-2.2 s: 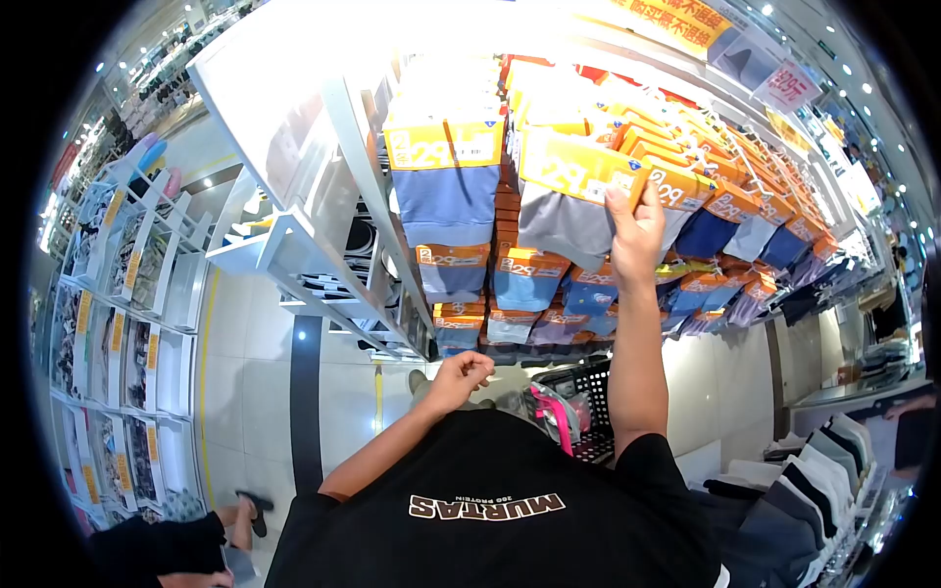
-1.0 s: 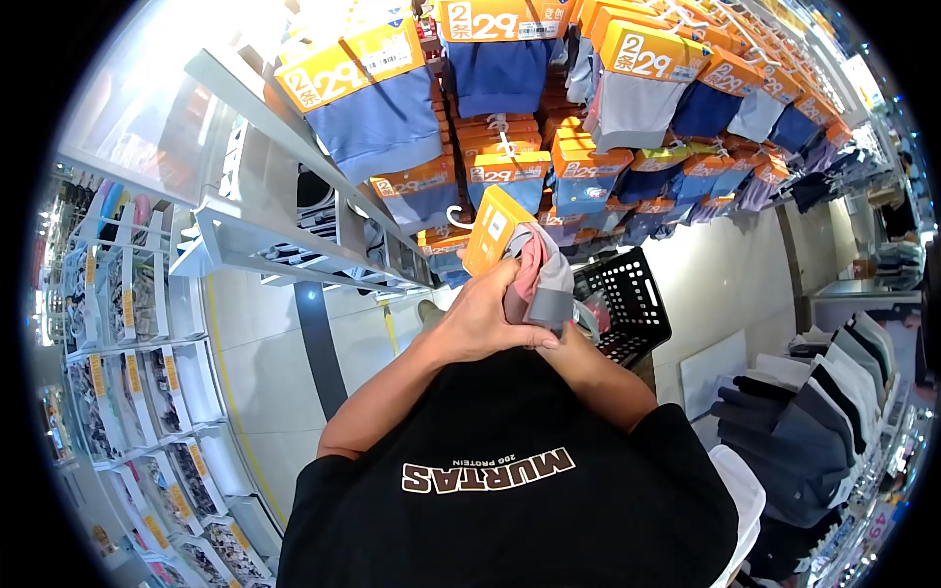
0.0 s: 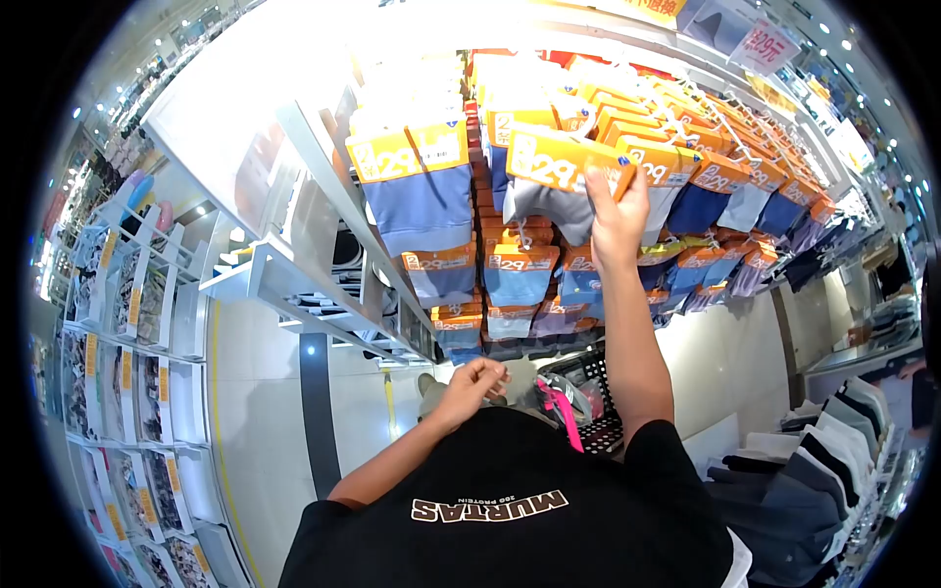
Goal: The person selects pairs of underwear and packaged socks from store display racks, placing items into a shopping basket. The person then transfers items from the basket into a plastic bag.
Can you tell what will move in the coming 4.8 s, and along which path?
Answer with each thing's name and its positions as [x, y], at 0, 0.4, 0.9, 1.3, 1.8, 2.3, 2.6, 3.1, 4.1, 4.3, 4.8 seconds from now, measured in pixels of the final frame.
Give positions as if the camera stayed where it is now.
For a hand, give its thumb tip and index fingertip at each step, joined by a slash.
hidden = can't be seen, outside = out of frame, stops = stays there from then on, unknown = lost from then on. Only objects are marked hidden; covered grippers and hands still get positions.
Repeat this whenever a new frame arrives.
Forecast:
gray and pink underwear pack with orange header: [560, 185] [519, 171] [535, 173] stops
gray and pink underwear pack with orange header: [662, 184] [662, 184] [654, 193] [639, 190] [636, 276] [569, 326] [551, 343] [553, 356] [656, 192] [637, 187] [643, 193]
left hand: [497, 367]/[504, 372] [494, 381]/[496, 385] [510, 398]/[507, 396] [397, 376]/[397, 382] [423, 379]/[423, 385] [544, 357]/[549, 341] [546, 363]/[544, 361] [542, 359]/[542, 364] [497, 359]/[508, 366] [493, 361]/[504, 368] [489, 365]/[499, 374]
right hand: [591, 169]/[611, 152] [549, 185]/[557, 168] [671, 187]/[700, 177] [660, 182]/[665, 169] [677, 232]/[668, 198] [593, 290]/[564, 280] [574, 307]/[537, 307] [542, 341]/[519, 334] [697, 167]/[699, 157] [672, 166]/[672, 159] [609, 255]/[627, 245]

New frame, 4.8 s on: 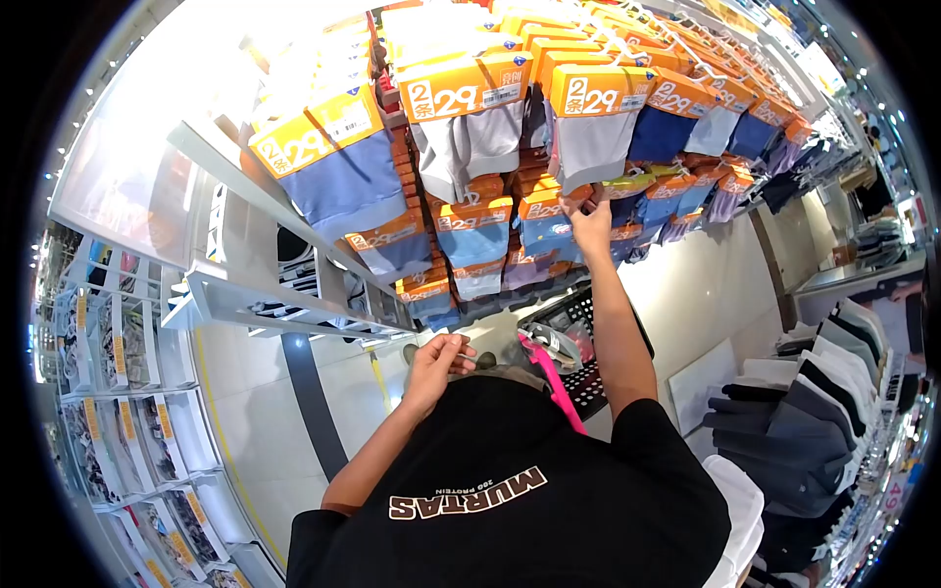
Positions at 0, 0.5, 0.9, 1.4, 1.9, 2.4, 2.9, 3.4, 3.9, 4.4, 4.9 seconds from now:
blue printed underwear pack with orange header: [550, 223] [559, 237] [564, 282] [538, 314] [524, 313] [528, 300] [568, 229] [550, 223] [557, 217] stops
black shopping basket cart with pink handle: [578, 350] [578, 350] [578, 350] [578, 350] [578, 350] [578, 350] [578, 350] [578, 350] [594, 316] [633, 297] [711, 299]
left hand: [455, 337]/[468, 343] [461, 334]/[472, 341] [510, 320]/[506, 296] [539, 321]/[526, 318] [505, 295]/[508, 322] [500, 306]/[500, 322] [489, 339]/[492, 343] [533, 369]/[543, 343] [545, 375]/[554, 366] [588, 345]/[595, 338] [647, 300]/[653, 296]
right hand: [567, 196]/[587, 183] [579, 220]/[580, 213] [596, 251]/[592, 233] [533, 306]/[515, 293] [511, 298]/[492, 310] [540, 286]/[535, 280] [582, 206]/[591, 196] [576, 219]/[589, 213] [557, 386]/[566, 389] [593, 357]/[607, 371] [655, 314]/[663, 325]

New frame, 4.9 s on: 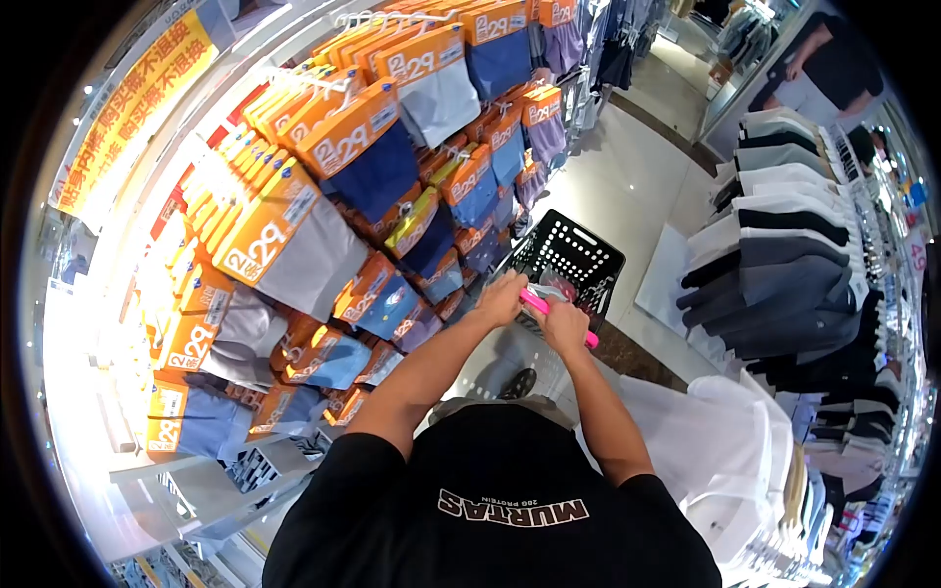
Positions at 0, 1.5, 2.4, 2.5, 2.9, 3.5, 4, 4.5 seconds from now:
dark blue underwear pack with orange header: [498, 49] [498, 49] [491, 51] [489, 53] [509, 40] [551, 114] [558, 157] [531, 152]
black shopping basket cart with pink handle: [560, 269] [589, 167] [597, 172] stops
left hand: [518, 297]/[521, 289] [562, 230]/[555, 228] [722, 40]/[726, 43] [706, 37]/[718, 59] [728, 70]/[717, 66] [533, 118]/[511, 104] [566, 147]/[557, 156] [502, 169]/[516, 170]
right hand: [529, 309]/[549, 310] [592, 204]/[599, 200] [519, 32]/[513, 27] [515, 32]/[509, 31] [528, 14]/[520, 6] [561, 73]/[534, 79] [554, 143]/[533, 163] [542, 116]/[532, 121]

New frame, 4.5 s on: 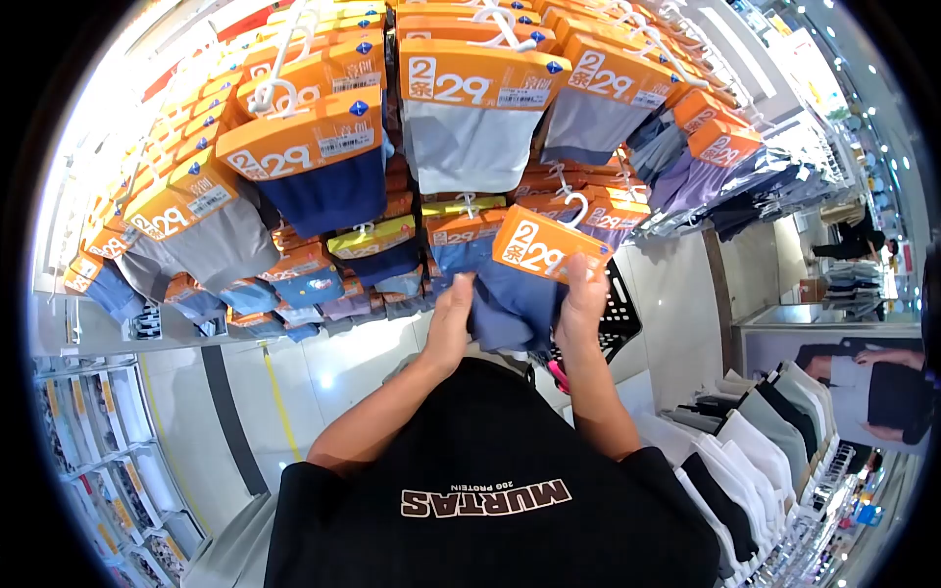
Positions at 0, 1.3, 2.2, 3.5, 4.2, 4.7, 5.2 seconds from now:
dark blue underwear pack with orange header: [529, 279] [607, 130] [607, 130] [607, 130] [607, 130] hidden hidden
black shopping basket cart with pink handle: [610, 320] [610, 320] [640, 307] [723, 313] [740, 270] [748, 262] [774, 256]
left hand: [475, 278]/[495, 285] [508, 324]/[505, 319] [586, 346]/[588, 342] [669, 289]/[667, 286] [713, 275]/[711, 271] [732, 279]/[739, 272] [733, 232]/[730, 226]
right hand: [579, 252]/[569, 242] [660, 210]/[662, 199] [585, 351]/[596, 353] [674, 311]/[676, 313] [717, 293]/[719, 295] [724, 289]/[724, 297] [799, 170]/[808, 162]

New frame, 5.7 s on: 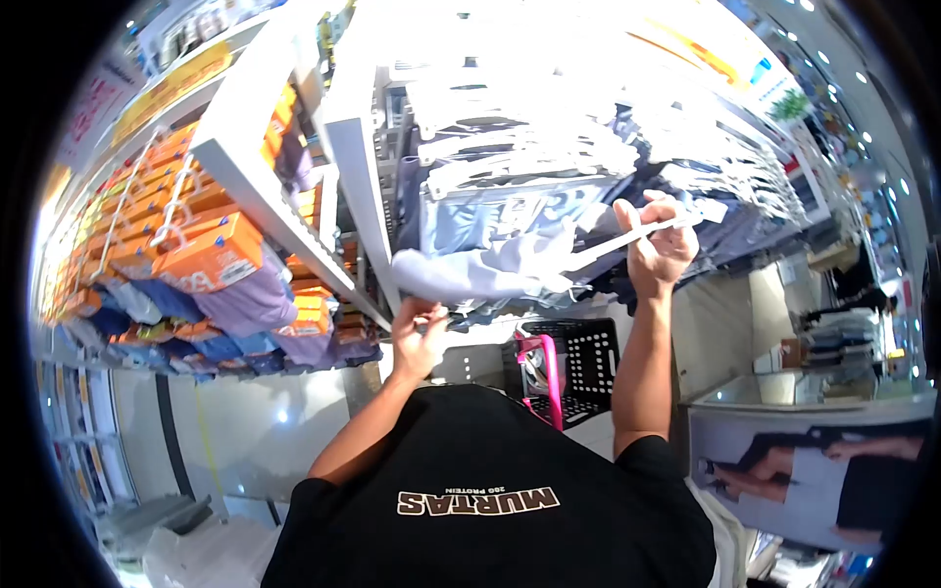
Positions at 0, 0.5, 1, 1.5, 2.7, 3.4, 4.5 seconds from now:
lavender boxer briefs on white hanger: [500, 268] [576, 372] [506, 346] [507, 299] [585, 432] [479, 422] [573, 468]
light blue boxer briefs on white hanger: [507, 218] [507, 218] [507, 218] [507, 218] [591, 348] [528, 362] [558, 357]
left hand: [444, 315]/[439, 305] [511, 396]/[540, 392] [483, 386]/[494, 374] [458, 339]/[451, 296] [485, 394]/[504, 382] [467, 319]/[493, 306] [471, 313]/[466, 325]
right hand: [617, 206]/[637, 215] [645, 253]/[617, 268] [590, 262]/[609, 258] [569, 230]/[589, 210] [650, 261]/[654, 241] [613, 288]/[625, 254] [681, 321]/[675, 292]

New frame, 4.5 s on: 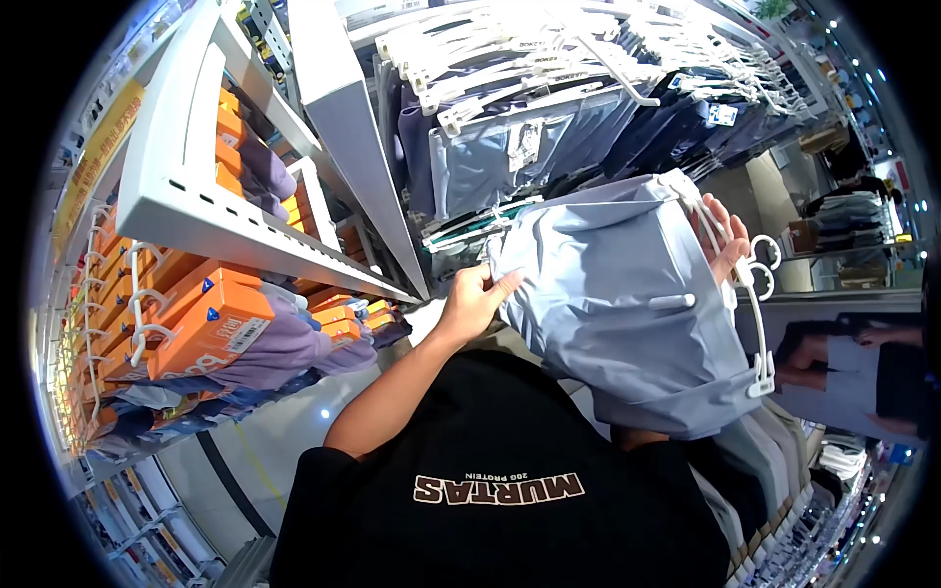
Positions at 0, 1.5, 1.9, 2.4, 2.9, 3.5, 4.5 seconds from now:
black shopping basket cart with pink handle: [538, 312] [538, 312] [538, 312] [538, 312] [538, 312] [636, 275] [707, 257]
lavender boxer briefs on white hanger: [662, 412] hidden hidden [554, 198] [536, 192] stops
light blue boxer briefs on white hanger: [625, 301] [619, 316] [623, 276] [540, 182] hidden hidden hidden
light blue boxer briefs on white hanger: [526, 150] [570, 182] [554, 169] hidden hidden hidden hidden
left hand: [519, 275]/[513, 287] [576, 287]/[562, 279] [522, 262]/[508, 260] [477, 253]/[470, 245] [464, 292]/[452, 272] [513, 324]/[513, 320] [658, 285]/[653, 283]
right hand: [748, 249]/[729, 215] [691, 234]/[679, 216] [681, 147]/[681, 144] [611, 107]/[603, 83] [619, 177]/[644, 149] [608, 286]/[619, 280] [692, 252]/[698, 244]

